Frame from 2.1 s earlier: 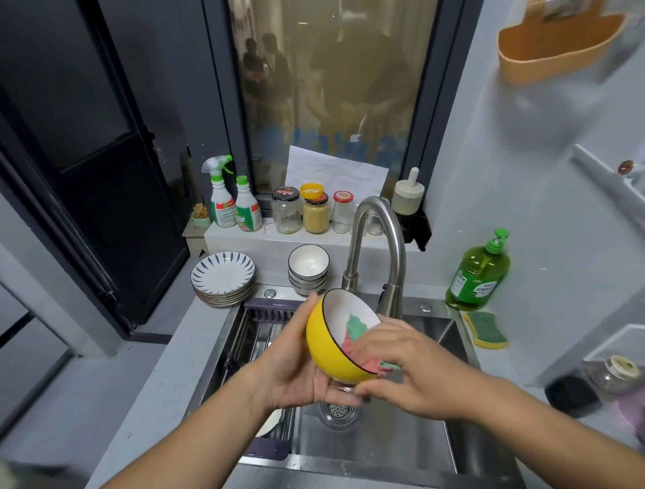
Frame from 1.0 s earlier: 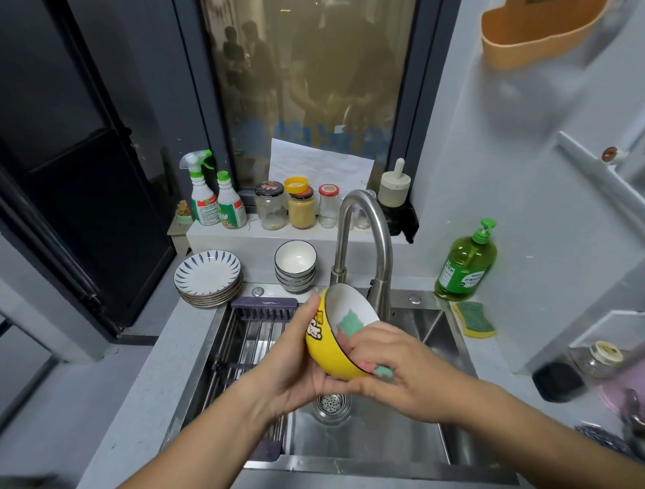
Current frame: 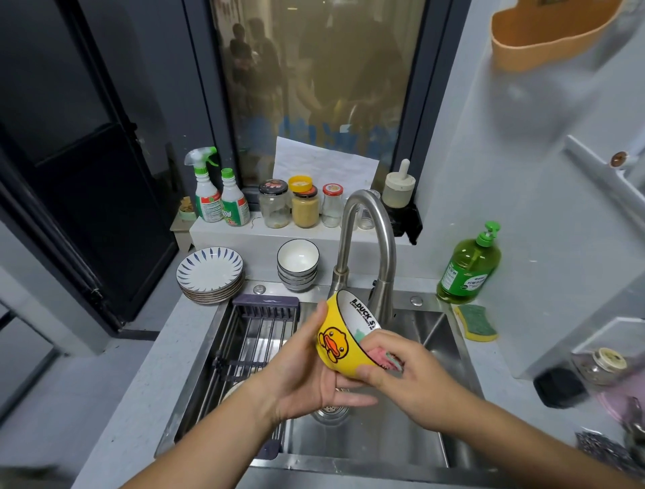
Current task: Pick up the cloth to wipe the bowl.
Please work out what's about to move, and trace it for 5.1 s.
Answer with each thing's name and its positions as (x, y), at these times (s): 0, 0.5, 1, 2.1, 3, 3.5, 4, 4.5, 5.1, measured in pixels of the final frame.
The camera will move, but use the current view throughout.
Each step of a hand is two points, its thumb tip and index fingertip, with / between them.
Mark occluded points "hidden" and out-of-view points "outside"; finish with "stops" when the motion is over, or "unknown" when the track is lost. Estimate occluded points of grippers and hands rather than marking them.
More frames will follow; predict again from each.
yellow duck bowl: (349, 334) (351, 326) (339, 319) (341, 296) (361, 315) (352, 292) (361, 322) (354, 296) (327, 317)
pink and green cloth: (377, 352) (405, 308) (404, 293) (389, 295) (380, 279) (397, 289) (385, 294) (399, 289) (360, 287)
left hand: (336, 302)/(380, 341) (344, 356)/(350, 297) (349, 341)/(329, 294) (352, 309)/(330, 277) (366, 331)/(355, 292) (364, 310)/(347, 283) (366, 338)/(358, 296) (370, 314)/(360, 297) (330, 321)/(322, 298)
right hand: (355, 369)/(352, 363) (381, 330)/(369, 310) (403, 286)/(390, 269) (384, 292)/(374, 262) (385, 275)/(367, 255) (366, 286)/(379, 251) (358, 307)/(348, 269) (370, 281)/(381, 251) (340, 278)/(327, 265)

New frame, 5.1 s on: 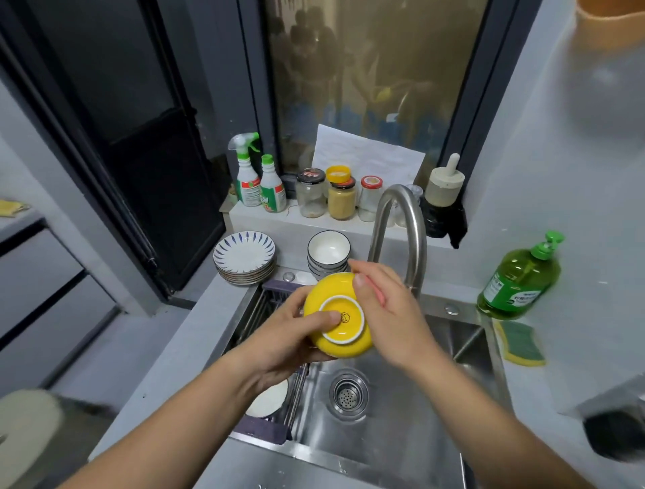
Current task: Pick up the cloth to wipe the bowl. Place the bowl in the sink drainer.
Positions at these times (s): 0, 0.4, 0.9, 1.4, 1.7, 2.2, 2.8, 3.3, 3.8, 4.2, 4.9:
yellow duck bowl: (340, 315) (298, 288) (313, 253) (324, 237) (327, 241) stops
white ribbed bowl: (267, 399) (267, 399) (267, 399) (267, 399) (267, 399) (267, 399) (267, 399) (265, 393) (288, 355) (320, 333) (356, 337)
pink and green cloth: (375, 289) (318, 310) (328, 250) (337, 242) (340, 246) (345, 245) (316, 326) (282, 361) (307, 351) (361, 356) (366, 326)
left hand: (339, 320)/(337, 294) (295, 307)/(287, 273) (305, 243)/(300, 229) (316, 247)/(313, 213) (320, 249)/(316, 218) (318, 250)/(318, 227) (284, 287)/(279, 270) (251, 356)/(258, 364) (269, 324)/(277, 323) (319, 326)/(322, 306) (351, 311)/(359, 317)
right hand: (353, 277)/(344, 261) (318, 281)/(311, 281) (327, 230)/(314, 236) (343, 225)/(335, 221) (346, 234)/(339, 229) (356, 240)/(347, 232) (329, 315)/(320, 313) (283, 360)/(275, 358) (318, 335)/(303, 329) (371, 340)/(358, 332) (359, 355)/(349, 341)

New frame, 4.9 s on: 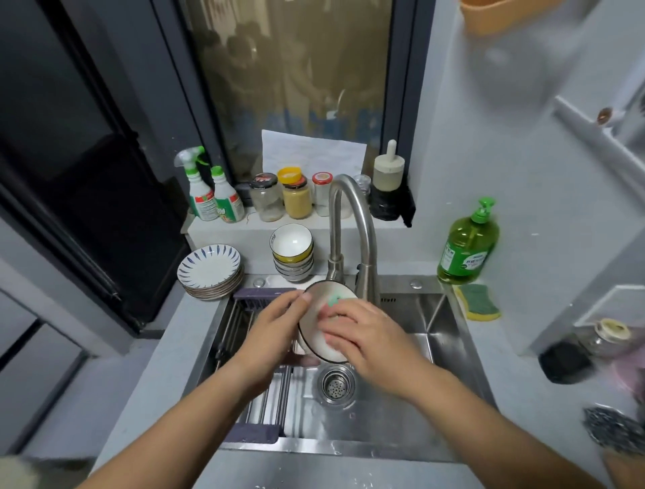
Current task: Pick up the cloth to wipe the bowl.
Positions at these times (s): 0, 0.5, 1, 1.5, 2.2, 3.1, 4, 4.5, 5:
white ribbed bowl: (324, 321) (314, 296) (319, 302) (308, 305) (309, 308) (323, 311) (325, 315) (320, 322) (329, 324)
pink and green cloth: (331, 308) (288, 323) (314, 321) (296, 319) (293, 313) (311, 304) (314, 320) (314, 328) (347, 324)
left hand: (313, 296)/(322, 301) (276, 278)/(287, 282) (285, 270)/(307, 289) (259, 291)/(314, 303) (263, 279)/(318, 300) (285, 307)/(330, 309) (276, 279)/(341, 313) (272, 289)/(331, 316) (277, 311)/(308, 288)
right hand: (327, 335)/(318, 325) (270, 359)/(272, 315) (288, 339)/(292, 331) (283, 352)/(288, 334) (276, 351)/(285, 332) (294, 350)/(309, 341) (291, 346)/(307, 336) (297, 370)/(302, 343) (312, 355)/(318, 337)

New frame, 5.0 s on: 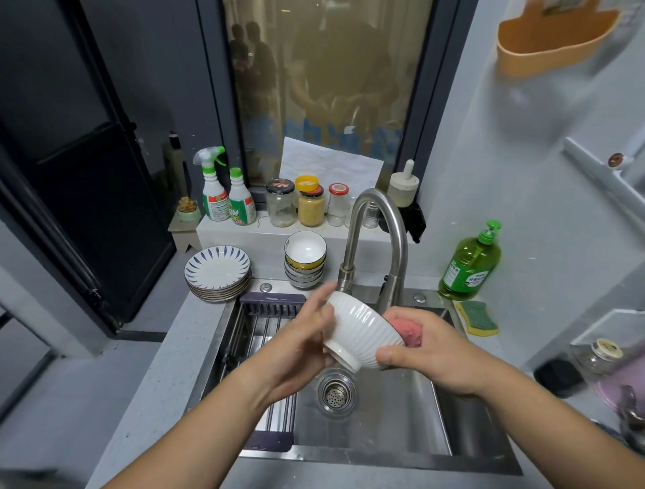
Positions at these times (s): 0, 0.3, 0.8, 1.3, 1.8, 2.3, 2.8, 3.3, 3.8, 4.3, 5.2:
white ribbed bowl: (360, 331) (362, 319) (352, 305) (354, 309) (353, 275) (362, 318) (342, 297) (344, 287) (336, 287) (355, 283) (303, 272)
pink and green cloth: (405, 331) (416, 310) (380, 277) (380, 283) (398, 270) (393, 289) (381, 282) (385, 273) (370, 276) (387, 259) (325, 283)
left hand: (346, 314)/(352, 294) (350, 348)/(346, 290) (363, 325)/(341, 287) (365, 326)/(348, 289) (356, 286)/(338, 274) (361, 327)/(355, 288) (348, 304)/(341, 282) (361, 294)/(347, 291) (336, 275)/(345, 267) (358, 286)/(361, 285) (291, 253)/(291, 257)
right hand: (373, 359)/(373, 342) (388, 334)/(376, 308) (375, 297)/(368, 262) (384, 297)/(373, 260) (381, 282)/(391, 245) (368, 312)/(365, 269) (375, 299)/(376, 262) (364, 283)/(367, 250) (357, 283)/(354, 249) (367, 274)/(364, 244) (319, 249)/(314, 249)

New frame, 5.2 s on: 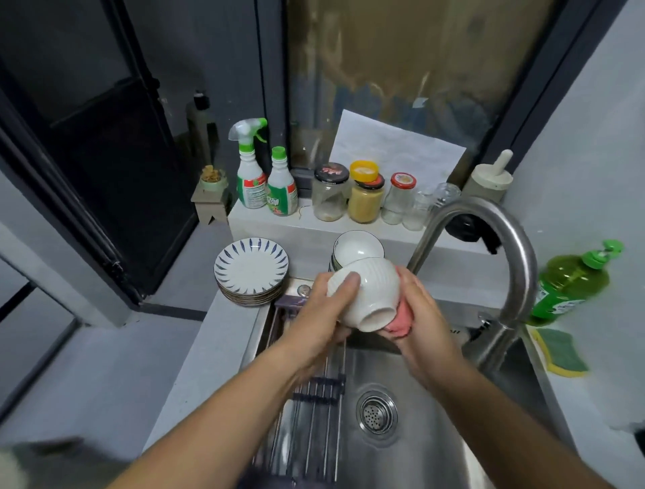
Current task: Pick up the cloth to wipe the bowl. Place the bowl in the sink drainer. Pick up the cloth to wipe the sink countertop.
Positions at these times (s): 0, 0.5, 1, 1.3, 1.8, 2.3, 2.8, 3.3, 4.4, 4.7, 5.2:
white ribbed bowl: (366, 293) (357, 243) stops
pink and green cloth: (400, 318) (382, 255) (381, 245) (385, 244) (383, 294) (403, 365) (431, 390) (461, 417) (296, 325) (301, 355) (306, 354)
left hand: (365, 281)/(356, 278) (354, 255)/(338, 215) (355, 261)/(343, 215) (354, 261)/(341, 218) (357, 267)/(328, 220) (349, 327)/(342, 309) (408, 392)/(400, 380) (457, 416)/(460, 422) (267, 312)/(269, 300) (283, 324)/(284, 304) (293, 359)/(290, 328)
right hand: (398, 273)/(385, 267) (387, 228)/(378, 224) (385, 230)/(380, 224) (395, 238)/(389, 228) (377, 266)/(390, 276) (394, 339)/(396, 349) (460, 378)/(471, 411) (461, 383)/(443, 397) (321, 291)/(319, 309) (324, 286)/(321, 307) (325, 331)/(328, 317)

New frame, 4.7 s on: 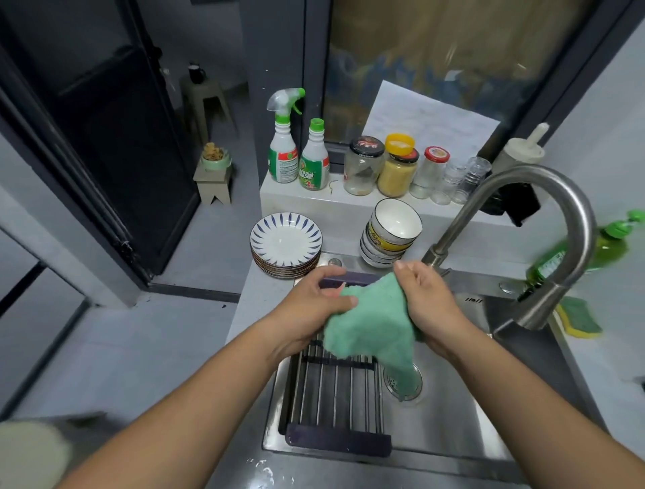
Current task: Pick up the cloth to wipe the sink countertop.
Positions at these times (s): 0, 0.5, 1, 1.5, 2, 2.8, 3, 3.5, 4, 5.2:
pink and green cloth: (375, 326) (369, 326) (356, 292) (336, 259) (336, 246) (339, 256) (342, 258) (337, 249) (333, 256) (258, 291)
left hand: (355, 297)/(349, 279) (358, 331)/(347, 303) (345, 279)/(329, 289) (323, 277)/(326, 297) (321, 299)/(312, 292) (328, 309)/(313, 315) (328, 310)/(318, 299) (322, 309)/(311, 285) (324, 312)/(314, 298) (225, 331)/(239, 332)
right hand: (396, 260)/(392, 280) (387, 304)/(388, 290) (373, 277)/(369, 284) (334, 271)/(337, 258) (325, 264)/(324, 245) (334, 272)/(334, 256) (332, 276)/(335, 255) (325, 265)/(327, 247) (330, 272)/(327, 258) (246, 311)/(242, 288)

